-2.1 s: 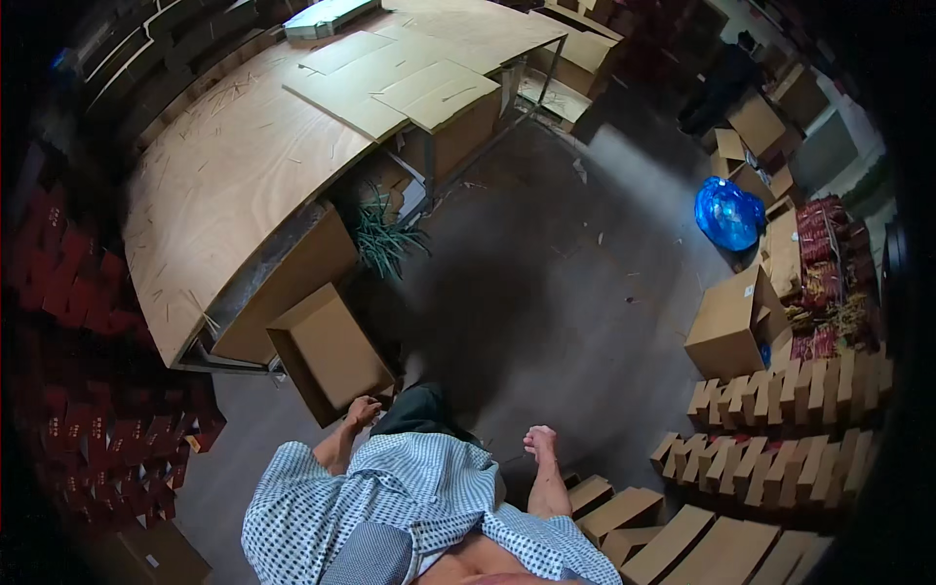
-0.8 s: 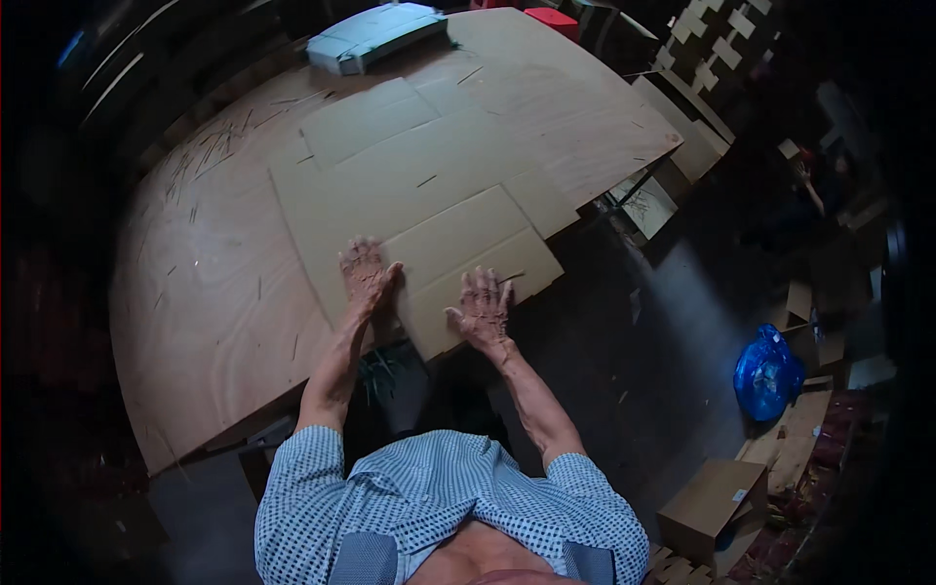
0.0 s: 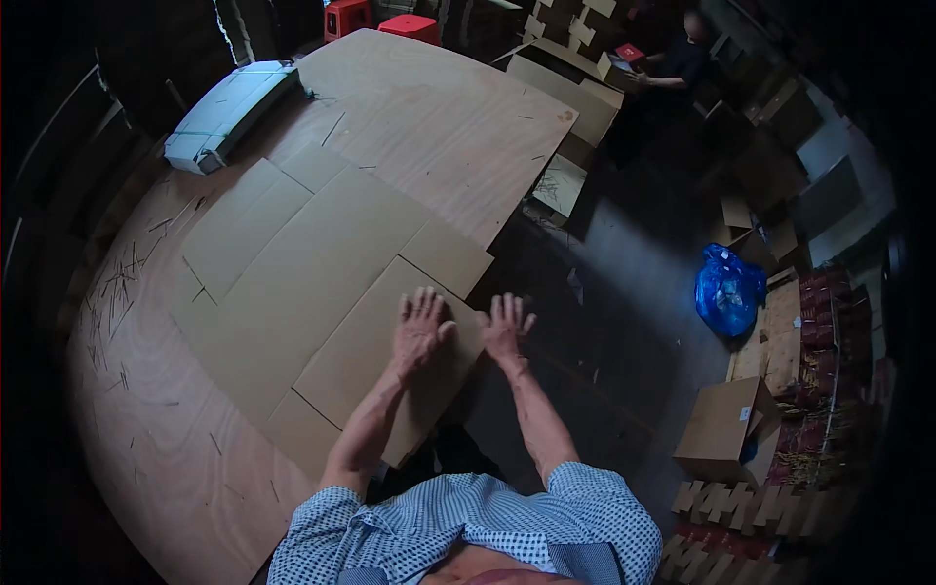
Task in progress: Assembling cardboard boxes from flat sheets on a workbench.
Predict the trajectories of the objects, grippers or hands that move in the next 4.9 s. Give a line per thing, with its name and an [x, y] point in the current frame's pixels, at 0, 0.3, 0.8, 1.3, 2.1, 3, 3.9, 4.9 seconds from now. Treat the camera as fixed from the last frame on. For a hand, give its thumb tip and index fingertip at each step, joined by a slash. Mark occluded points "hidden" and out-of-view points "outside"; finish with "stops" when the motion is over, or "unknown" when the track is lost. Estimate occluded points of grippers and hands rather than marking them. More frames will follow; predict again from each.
brown cardboard box blank: [333, 300] [326, 303] [332, 299] [315, 331] [276, 381] [257, 366] [261, 354] [240, 370]
stack of flat cardboard sheets: [333, 303] [327, 304] [333, 300] [317, 330] [283, 375] [269, 361] [271, 350] hidden
left hand: [450, 322]/[438, 295] [461, 396]/[461, 376] [367, 428]/[386, 432] [347, 467]/[358, 469] [344, 510]/[356, 502] [329, 508]/[342, 508] [217, 431]/[202, 446] [256, 437]/[251, 426]
right hand: [478, 318]/[498, 297] [521, 316]/[533, 308] [458, 311]/[477, 310] [448, 366]/[463, 362] [432, 391]/[439, 390] [420, 406]/[428, 392] [336, 274]/[346, 251] [337, 349]/[319, 350]

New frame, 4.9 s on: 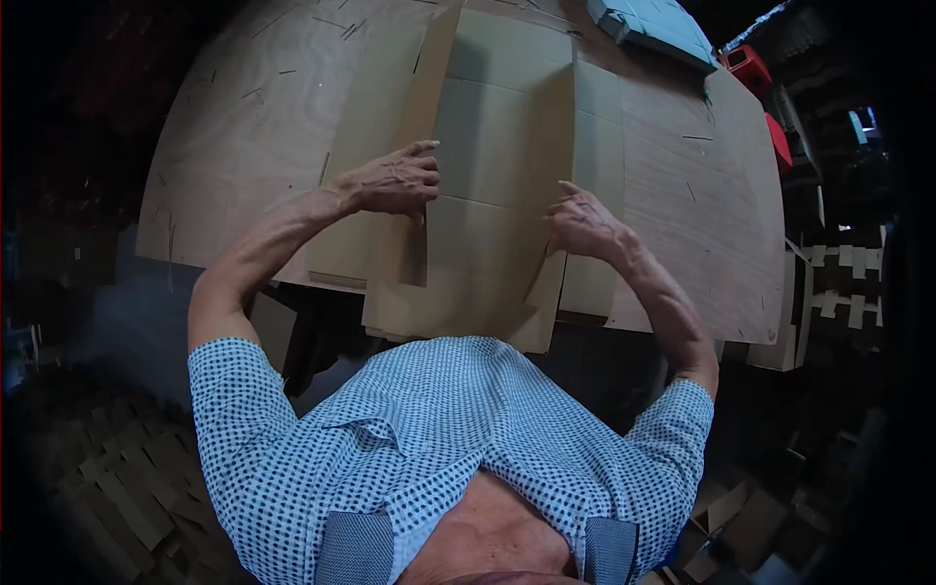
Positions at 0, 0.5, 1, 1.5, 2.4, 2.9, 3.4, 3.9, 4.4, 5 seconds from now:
brown cardboard box blank: [490, 161] [493, 153] [494, 149] [495, 144] [506, 150] [509, 139] stops
left hand: [420, 206]/[429, 196] [424, 169]/[422, 161] [486, 169]/[486, 163] [495, 178]/[503, 171] [503, 200]/[504, 199] [373, 106]/[399, 102] [396, 174]/[401, 169] [396, 171]/[401, 170] [396, 170]/[394, 157] [459, 195]/[471, 180]
right hand: [556, 247]/[546, 229] [552, 232]/[559, 222] [527, 186]/[549, 187] [533, 185]/[543, 184] [590, 226]/[598, 206] [599, 201]/[609, 190] [606, 202]/[614, 189] [604, 203]/[608, 199] [608, 193]/[613, 186] [586, 192]/[583, 174]

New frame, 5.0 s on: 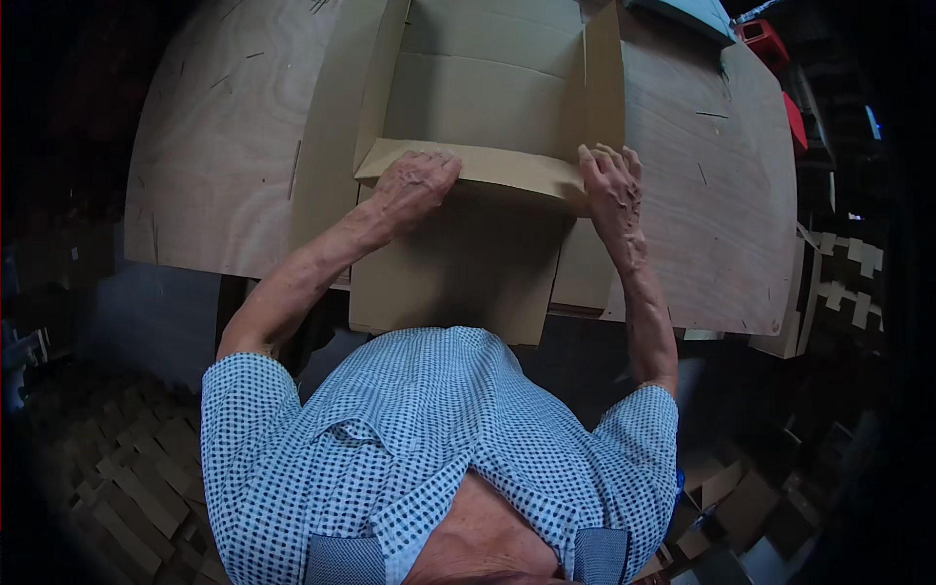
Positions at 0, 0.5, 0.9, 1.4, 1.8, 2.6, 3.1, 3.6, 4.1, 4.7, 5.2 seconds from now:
brown cardboard box blank: [490, 114] [492, 112] [491, 124] [502, 109] [469, 222] [468, 235] [469, 231] [474, 234] [473, 255] [474, 235] [404, 78]
left hand: [443, 180]/[455, 164] [439, 256]/[444, 225] [428, 235]/[424, 202] [440, 210]/[435, 191] [407, 213]/[400, 198] [395, 156]/[402, 150] [373, 101]/[384, 123] [368, 108]/[388, 98] [369, 108]/[412, 137] [450, 139]/[444, 132] [442, 160]/[457, 155]
right hand: [586, 175]/[583, 155] [543, 228]/[538, 212] [543, 233]/[534, 212] [549, 213]/[537, 202] [558, 229]/[565, 211] [558, 157]/[550, 153] [461, 177]/[465, 172] [632, 174]/[615, 170] [589, 191]/[575, 178] [537, 161]/[556, 132] [456, 168]/[468, 135]

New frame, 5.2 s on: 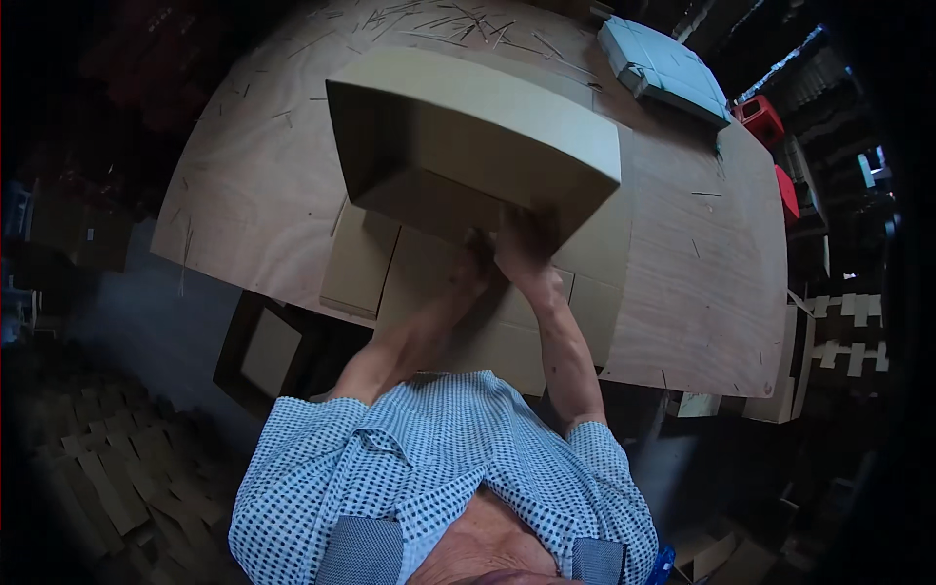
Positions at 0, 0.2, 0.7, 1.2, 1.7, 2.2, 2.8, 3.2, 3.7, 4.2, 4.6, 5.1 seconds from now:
brown cardboard box blank: [468, 154] [481, 199] [490, 186] [477, 181] [459, 194] [406, 223] [180, 362] [222, 357] [228, 336] stops
brown cardboard box blank: [439, 278] [439, 278] [439, 278] [439, 278] [439, 278] [439, 278] [439, 278] [439, 278] [484, 225] [472, 226] [494, 224] [493, 222]
left hand: [479, 233]/[492, 231] [494, 266]/[507, 265] [455, 205]/[453, 199] [480, 232]/[469, 235] [461, 249]/[456, 245] [412, 278]/[411, 274] [229, 367]/[224, 373] [268, 350]/[265, 358] [313, 279]/[289, 270] [400, 202]/[378, 186] [472, 225]/[464, 195] [434, 224]/[439, 219]
right hand: [497, 237]/[511, 211] [515, 248]/[530, 233] [516, 255]/[531, 219] [556, 259]/[561, 246] [558, 261]/[563, 250] [547, 266]/[540, 242] [544, 285]/[552, 262] [546, 293]/[552, 272] [608, 279]/[634, 274] [618, 261]/[638, 258] [559, 250]/[564, 219] [586, 295]/[583, 283]

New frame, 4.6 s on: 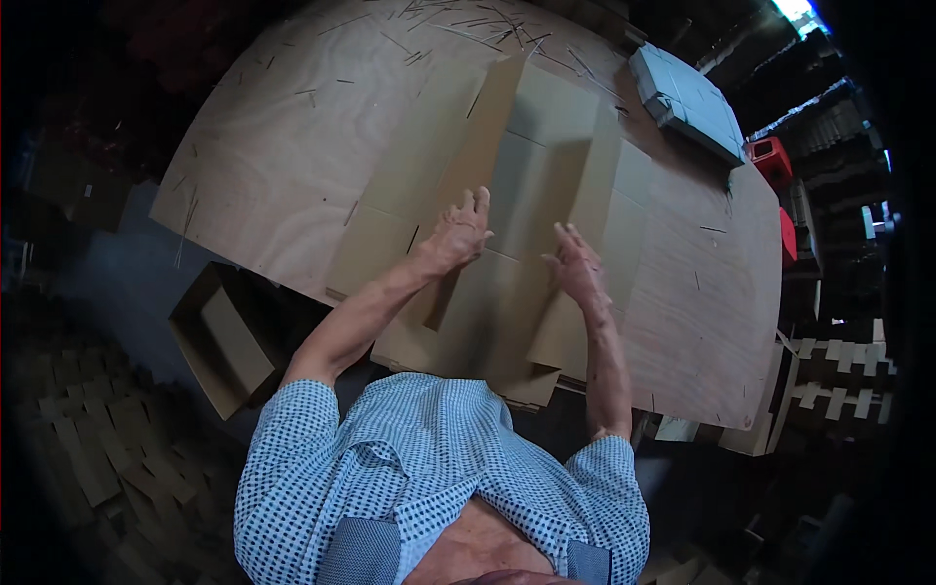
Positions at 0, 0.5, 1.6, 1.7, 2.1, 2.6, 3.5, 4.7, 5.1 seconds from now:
brown cardboard box blank: [512, 234] [518, 239] [575, 229] [584, 228] [599, 224] [538, 246] [492, 201] [528, 274] [518, 302]
left hand: [476, 227]/[471, 196] [439, 223]/[445, 218] [524, 228]/[524, 223] [530, 232]/[534, 228] [530, 219]/[539, 217] [549, 284]/[547, 282] [465, 256]/[468, 246] [446, 322]/[434, 313] [435, 184]/[436, 176]
right hand: [562, 258]/[569, 228] [586, 306]/[584, 295] [576, 252]/[585, 258] [576, 254]/[585, 258] [597, 322]/[605, 299] [622, 314]/[628, 296] [588, 261]/[596, 233] [537, 353]/[529, 345] [609, 236]/[616, 228]

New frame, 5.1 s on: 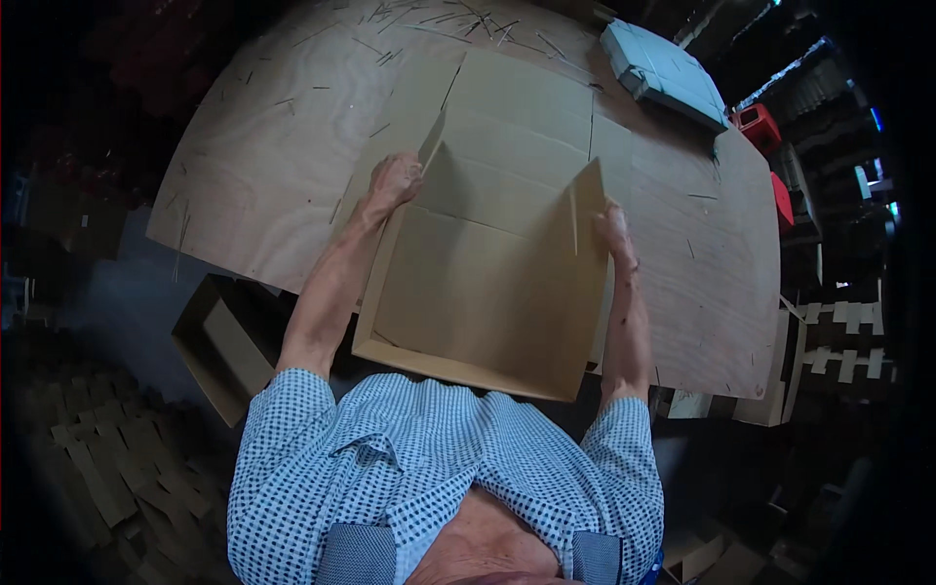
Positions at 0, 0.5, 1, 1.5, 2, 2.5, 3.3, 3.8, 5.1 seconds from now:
brown cardboard box blank: [490, 271] [490, 287] [493, 271] [501, 286] [490, 304] [504, 271] [472, 188] [514, 163] [204, 349]
left hand: [416, 175]/[417, 168] [447, 186]/[448, 193] [411, 142]/[434, 171] [415, 150]/[439, 160] [449, 165]/[453, 201] [481, 187]/[460, 185] [436, 242]/[447, 238] [461, 223]/[443, 221] [242, 364]/[230, 365]
right hand: [596, 211]/[602, 203] [501, 224]/[507, 223] [514, 217]/[518, 203] [631, 244]/[633, 239] [564, 274]/[570, 250] [563, 215]/[585, 189] [491, 243]/[511, 223] [517, 281]/[521, 246] [526, 262]/[527, 239]

